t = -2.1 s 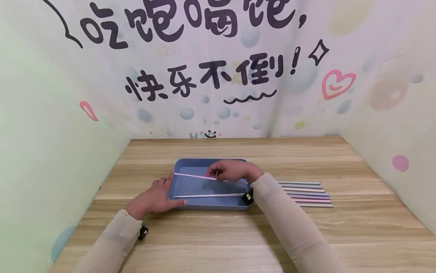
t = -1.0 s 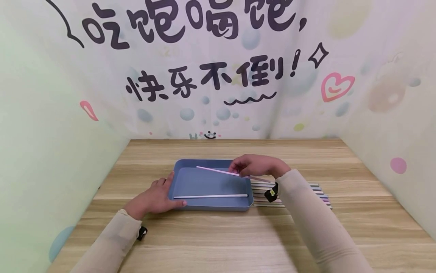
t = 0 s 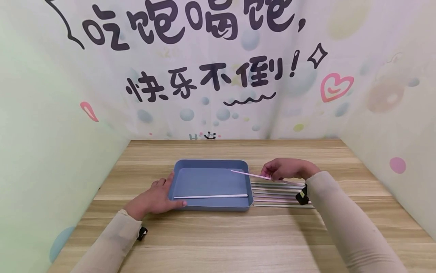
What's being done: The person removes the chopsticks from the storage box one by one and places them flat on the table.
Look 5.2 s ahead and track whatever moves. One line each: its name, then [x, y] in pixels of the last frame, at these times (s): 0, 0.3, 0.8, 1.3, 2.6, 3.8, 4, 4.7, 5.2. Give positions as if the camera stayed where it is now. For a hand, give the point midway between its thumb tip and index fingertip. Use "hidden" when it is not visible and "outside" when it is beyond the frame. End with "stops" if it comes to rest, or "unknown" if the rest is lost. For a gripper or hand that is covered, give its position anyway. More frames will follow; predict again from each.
pink chopstick: [267, 178] [277, 179] [286, 179] stops
right hand: [268, 179] [277, 181] [287, 181] [282, 180] [282, 180] [262, 172] [254, 173] [229, 176] [216, 179]

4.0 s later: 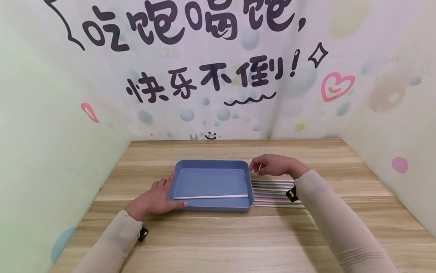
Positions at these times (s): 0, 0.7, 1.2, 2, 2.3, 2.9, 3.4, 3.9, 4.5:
white chopstick: [212, 196] [212, 196] [212, 196] [212, 196] [212, 196] [212, 196] [211, 193] [211, 192] [210, 184]
right hand: [254, 173] [229, 177] [216, 179] [208, 188] [207, 193] [208, 197] [208, 194] [209, 192] [207, 185]

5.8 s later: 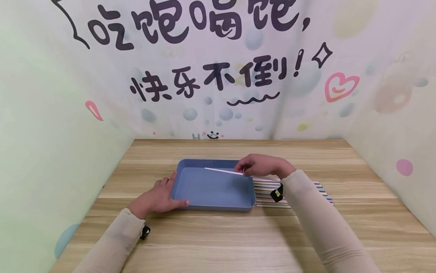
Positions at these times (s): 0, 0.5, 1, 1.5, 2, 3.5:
white chopstick: [241, 174] [261, 173] [282, 176] [291, 177] [286, 177] [286, 178]
right hand: [239, 174] [259, 174] [280, 177] [289, 178] [281, 178] [282, 173]

